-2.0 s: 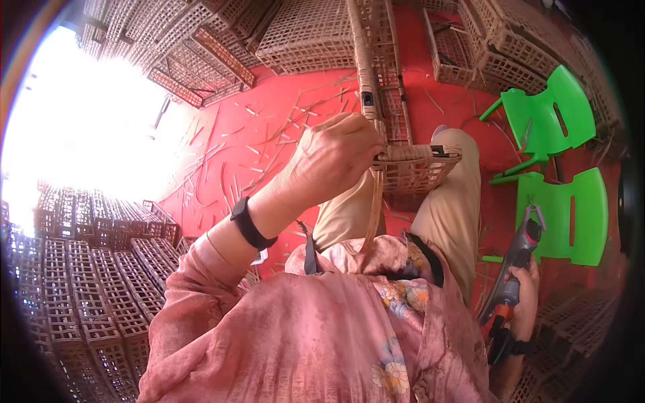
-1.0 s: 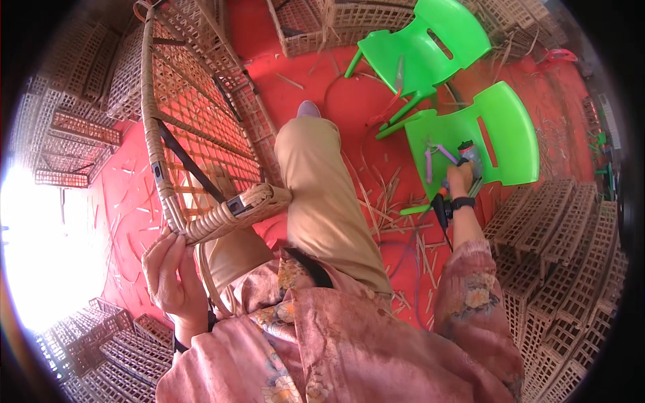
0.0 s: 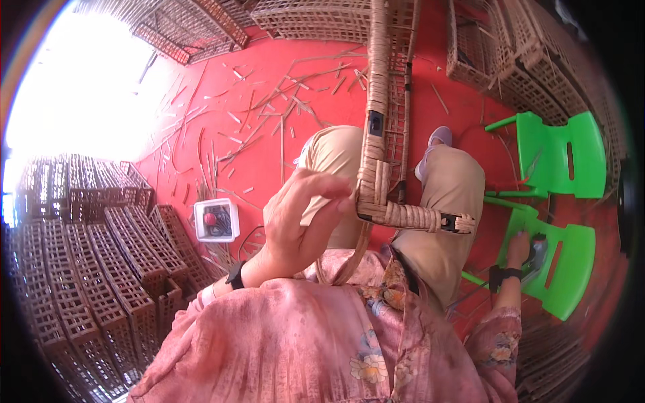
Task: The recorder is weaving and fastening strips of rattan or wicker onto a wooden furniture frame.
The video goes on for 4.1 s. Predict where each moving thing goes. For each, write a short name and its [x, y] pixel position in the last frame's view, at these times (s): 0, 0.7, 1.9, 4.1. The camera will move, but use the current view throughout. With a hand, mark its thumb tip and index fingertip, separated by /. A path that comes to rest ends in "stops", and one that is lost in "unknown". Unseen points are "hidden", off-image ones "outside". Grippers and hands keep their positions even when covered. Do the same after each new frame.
woven wicker furniture frame: [388, 111] [383, 104] [397, 135] [397, 135]
grey pneumatic staple gun: [534, 254] [510, 305] stops
purple-handled snips: [531, 227] [555, 192] [590, 97] [537, 48]
left hand: [342, 199]/[340, 184] [375, 158]/[374, 133] [488, 294]/[494, 271] [530, 169]/[541, 188]
right hand: [519, 233]/[520, 235] [548, 202]/[552, 192] [593, 80]/[587, 87] [550, 24]/[534, 35]

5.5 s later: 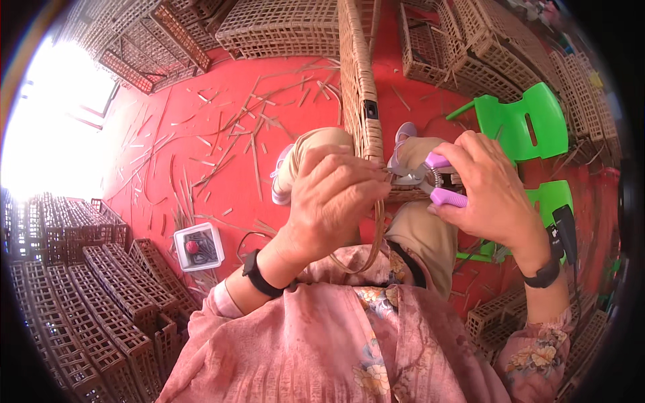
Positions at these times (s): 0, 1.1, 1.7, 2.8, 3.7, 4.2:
purple-handled snips: [433, 179] [434, 178] [423, 171] [494, 192] [497, 202] [497, 202]
rattan strip: [371, 252] [370, 255] [370, 250] [338, 243] [367, 257] [360, 275]
left hand: [376, 194]/[384, 187] [386, 168]/[394, 163] [386, 177]/[391, 170] [334, 214]/[313, 160] [372, 219]/[375, 194] [376, 223]/[380, 219]
right hand: [443, 201]/[445, 159] [444, 190]/[455, 167] [437, 191]/[443, 160] [480, 191]/[490, 200] [506, 171]/[513, 158] [444, 172]/[445, 156]

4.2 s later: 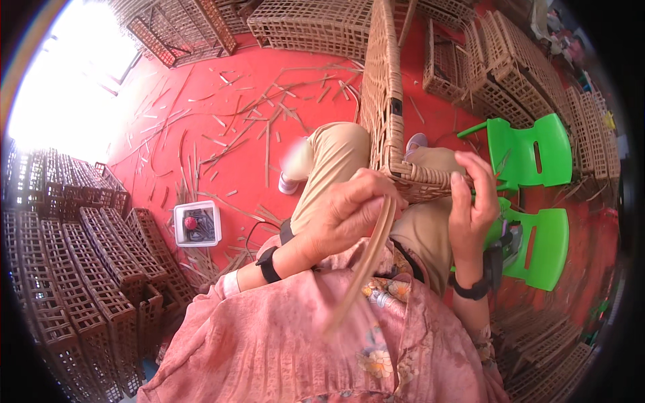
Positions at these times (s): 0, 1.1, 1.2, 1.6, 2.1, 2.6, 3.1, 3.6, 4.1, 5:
woven wicker furniture frame: [383, 96] [385, 75] [385, 75] [380, 75] [372, 102] [372, 105] [372, 105] [375, 102] [370, 101] [365, 98]
rattan strip: [369, 257] [406, 83] [414, 83] [435, 83] [422, 197] [401, 236] [405, 264] [396, 265] [394, 266] [403, 265]
left hand: [391, 208]/[393, 207] [392, 128]/[404, 141] [394, 125]/[407, 137] [419, 122]/[419, 131] [402, 248]/[394, 240] [393, 278]/[388, 263] [391, 219]/[389, 217] [403, 175]/[395, 139] [401, 184]/[398, 149] [404, 192]/[401, 153]
right hand: [455, 173]/[458, 159] [427, 144]/[430, 154] [428, 144]/[431, 155] [442, 122]/[430, 113] [429, 191]/[419, 189] [409, 218]/[403, 223] [430, 207]/[417, 215] [427, 208]/[415, 213] [416, 208]/[408, 209] [418, 193]/[421, 207]

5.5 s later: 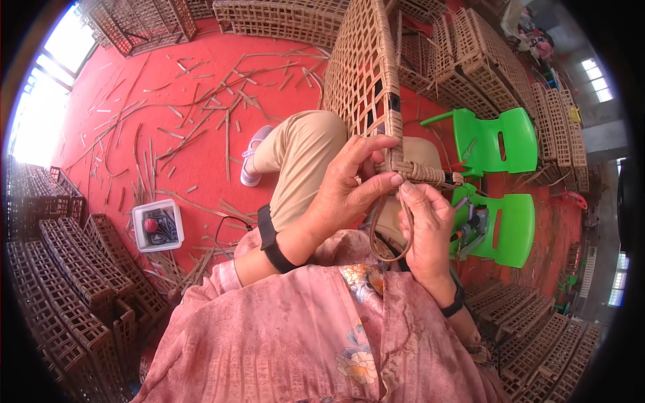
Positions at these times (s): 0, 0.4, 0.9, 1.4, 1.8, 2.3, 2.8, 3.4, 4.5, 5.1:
woven wicker furniture frame: [366, 89] [366, 88] [368, 86] [375, 83] [390, 116] [390, 116] [382, 76] [378, 89] [406, 104] [391, 98]
rattan strip: [391, 258] [384, 255] [385, 248] [392, 238] [403, 190] [431, 96] [411, 72] [396, 153] [373, 55] [356, 74]
left hand: [397, 182]/[393, 146] [391, 179]/[394, 146] [387, 167]/[393, 147] [398, 147]/[395, 127] [384, 74]/[386, 74] [473, 62]/[465, 62] [400, 76]/[395, 135] [376, 181]/[357, 228] [373, 91]/[380, 99] [391, 156]/[378, 146]
right hand: [408, 185]/[403, 195] [410, 175]/[400, 187] [404, 196]/[392, 210] [420, 181]/[397, 191] [449, 188]/[434, 184] [446, 167]/[450, 157] [429, 138]/[429, 135] [432, 139]/[431, 137] [464, 203]/[469, 201] [464, 205]/[466, 209]

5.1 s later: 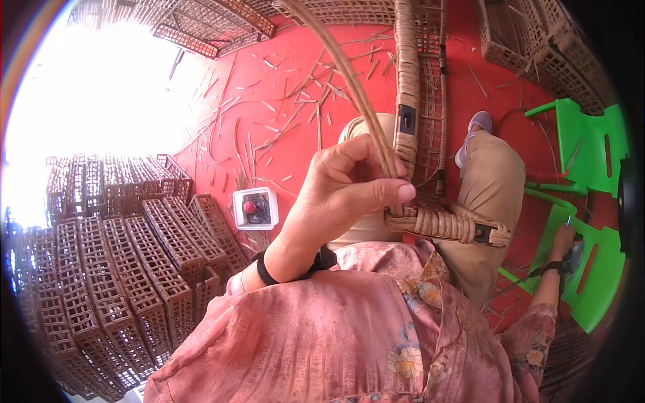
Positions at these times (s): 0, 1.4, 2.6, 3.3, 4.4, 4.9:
woven wicker furniture frame: [415, 106] [389, 81] [364, 86] [395, 96] [434, 84] [428, 117]
purple-handled snips: hidden [455, 261] [444, 261] [564, 226] hidden [556, 227]
flat metal tool with red cord: [573, 156] [573, 156] [573, 156] hidden [573, 146] [581, 140]
rattan strip: [355, 86] [418, 67] [389, 70] hidden hidden hidden
left hand: [410, 190]/[395, 176] [425, 151]/[424, 147] [412, 161]/[414, 168] [403, 203]/[413, 171] [359, 232]/[338, 224] [389, 255]/[385, 243]
right hand: [561, 218]/[562, 223] [459, 293]/[469, 248] [451, 276]/[473, 234] [560, 214]/[569, 209] [561, 155]/[571, 159] [576, 153]/[576, 153]

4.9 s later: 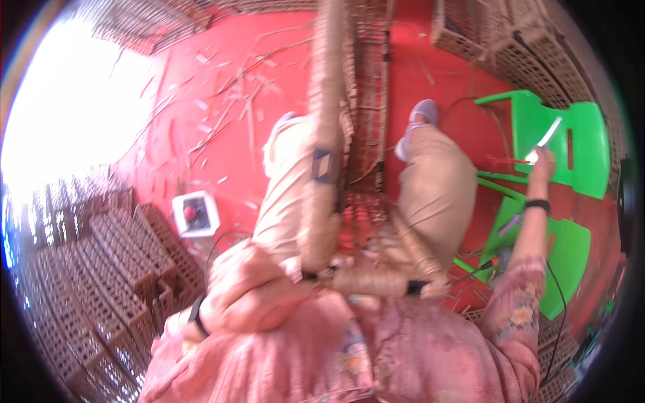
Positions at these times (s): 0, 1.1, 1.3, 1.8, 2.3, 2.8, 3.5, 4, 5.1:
woven wicker furniture frame: [345, 146] [265, 144] [267, 137] [263, 140] [264, 137] [259, 142] [271, 128] [286, 123] [280, 134]
flat metal tool with red cord: [544, 139] [294, 348] [284, 338] [254, 348] [257, 355] [282, 321] [284, 320] [290, 330] [333, 291]
left hand: [311, 289]/[300, 285] [324, 273]/[319, 271] [326, 271]/[320, 270] [324, 266]/[316, 269] [329, 265]/[314, 267] [318, 254]/[303, 257] [313, 233]/[312, 227] [316, 230]/[313, 192] [305, 230]/[302, 193]
right hand: [536, 148]/[537, 147] [424, 377]/[423, 341] [422, 379]/[428, 348] [363, 394]/[353, 371] [372, 392]/[363, 368] [356, 366]/[349, 340] [357, 360]/[355, 337] [376, 369]/[363, 341] [422, 325]/[388, 306]

